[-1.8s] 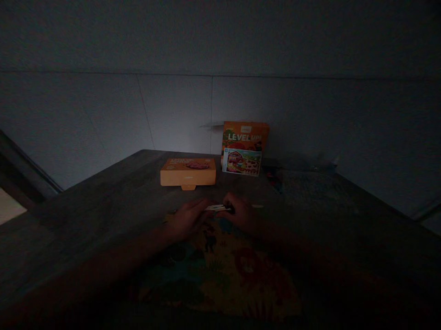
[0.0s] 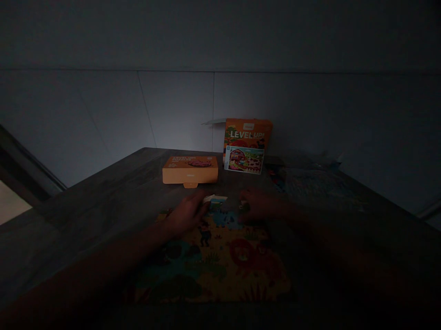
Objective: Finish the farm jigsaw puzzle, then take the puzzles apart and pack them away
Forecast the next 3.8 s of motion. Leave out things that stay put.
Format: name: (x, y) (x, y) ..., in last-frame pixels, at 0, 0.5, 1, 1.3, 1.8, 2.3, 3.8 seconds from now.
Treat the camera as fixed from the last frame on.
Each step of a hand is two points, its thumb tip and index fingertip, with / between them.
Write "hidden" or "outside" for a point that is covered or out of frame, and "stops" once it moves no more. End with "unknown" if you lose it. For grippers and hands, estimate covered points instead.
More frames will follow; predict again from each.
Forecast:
right hand: (239, 223)/(241, 203) (250, 231)/(247, 213) (249, 233)/(245, 214) (249, 234)/(245, 215) (254, 236)/(246, 218) unknown

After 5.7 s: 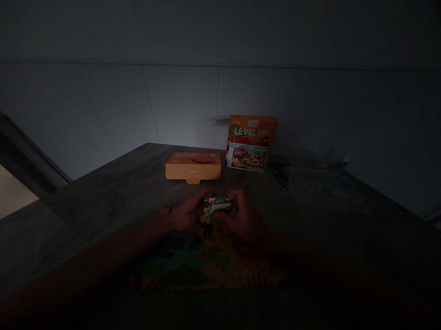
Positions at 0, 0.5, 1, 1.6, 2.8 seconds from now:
jungle animal jigsaw puzzle: (210, 257) (210, 257) (214, 260) (219, 264) (220, 263)
stack of green and white puzzle pieces: (217, 206) (220, 204) (220, 203) (223, 203) (209, 223)
left hand: (209, 207)/(218, 195) (211, 217)/(219, 190) unknown
right hand: (217, 213)/(226, 198) (217, 214)/(219, 200) (219, 211)/(221, 199) (222, 212)/(224, 199) (213, 234)/(206, 210)

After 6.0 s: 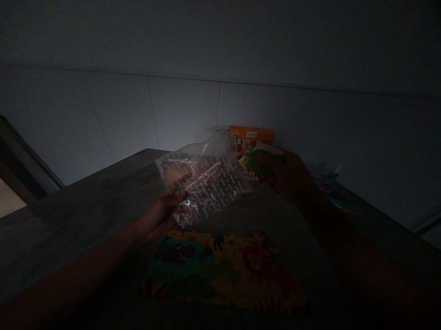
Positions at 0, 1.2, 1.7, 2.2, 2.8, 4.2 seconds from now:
stack of green and white puzzle pieces: (260, 161) hidden hidden (195, 194) (191, 200) (207, 199)
clear printed plastic bag: (203, 181) (221, 205) (229, 218) (212, 208) (199, 184) (204, 187)
left hand: (190, 196)/(192, 176) (200, 223)/(205, 205) (210, 230)/(216, 212) (199, 200)/(204, 201) (183, 188)/(188, 183) (202, 273)/(225, 267)

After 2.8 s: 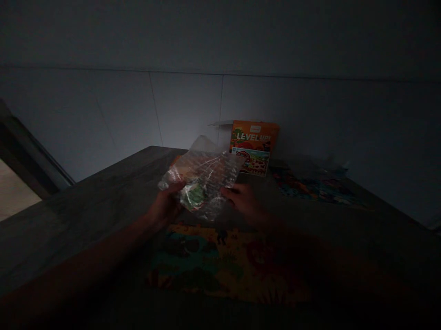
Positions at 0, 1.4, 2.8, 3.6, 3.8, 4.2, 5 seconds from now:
jungle animal jigsaw puzzle: (225, 265) (226, 267) (227, 277) (230, 280) (229, 281) (217, 278) (218, 281)
stack of green and white puzzle pieces: (194, 195) (210, 195) stops
stack of yellow and orange puzzle pieces: hidden hidden hidden (240, 241) (236, 239) (220, 252) (224, 240)
left hand: (186, 184)/(191, 179) (206, 266)/(229, 261) (217, 266)/(227, 239) (217, 271)/(230, 273) (210, 268)/(222, 267) (175, 261)/(194, 228) (185, 260)/(196, 236)
right hand: (220, 191)/(225, 200) (263, 263)/(251, 237) unknown

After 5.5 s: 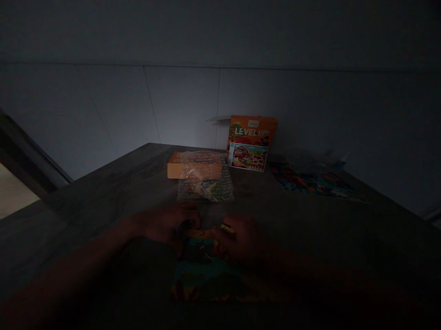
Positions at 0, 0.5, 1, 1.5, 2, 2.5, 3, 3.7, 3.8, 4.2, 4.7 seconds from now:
stack of yellow and orange puzzle pieces: (225, 232) (224, 238) (221, 242) (221, 239) (224, 242) (227, 225) (217, 242) (223, 220) (225, 221) (223, 223) (221, 224)
left hand: (185, 251)/(197, 231) (182, 254)/(193, 231) (192, 246)/(211, 246) (196, 244)/(213, 245) (200, 245)/(210, 256) (199, 245)/(213, 259) (208, 219)/(210, 217) (205, 260)/(217, 218) (207, 256)/(219, 222) (208, 245)/(215, 222) (208, 267)/(217, 221)
right hand: (213, 231)/(226, 237) (212, 244)/(225, 242) (218, 247)/(224, 247) (222, 239)/(224, 243) (224, 244)/(225, 246) (226, 211)/(228, 218) (213, 252)/(207, 238) (219, 223)/(225, 222) (220, 223)/(228, 222) (216, 229)/(228, 227) (216, 229)/(227, 228)

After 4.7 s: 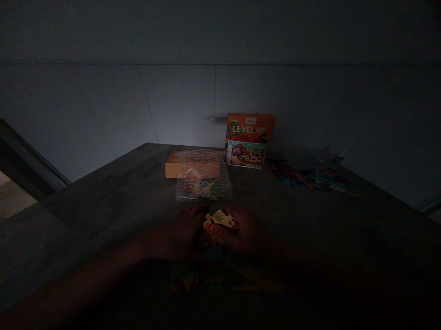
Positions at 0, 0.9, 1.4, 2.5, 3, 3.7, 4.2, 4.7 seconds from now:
jungle animal jigsaw puzzle: (223, 274) (234, 275) (237, 276) (255, 282) stops
stack of yellow and orange puzzle pieces: (220, 222) (224, 220) (226, 222) (221, 219) (220, 218) (214, 229) (216, 225) (217, 222)
teal and green puzzle pieces: hidden (208, 243) (206, 239) (198, 222) (201, 226) (199, 220) (196, 221) (199, 219)
left hand: (207, 265)/(216, 219) (213, 269)/(221, 216) (214, 260)/(211, 227) (199, 237)/(194, 216) (194, 242)/(194, 221) (195, 237)/(199, 219) (190, 235)/(189, 219) (190, 231)/(192, 219)
right hand: (214, 227)/(226, 226) (221, 222)/(226, 223) (224, 223)/(232, 227) (220, 224)/(220, 217) (220, 222)/(221, 215) (216, 238)/(215, 227) (215, 232)/(217, 223) (217, 229)/(218, 221)

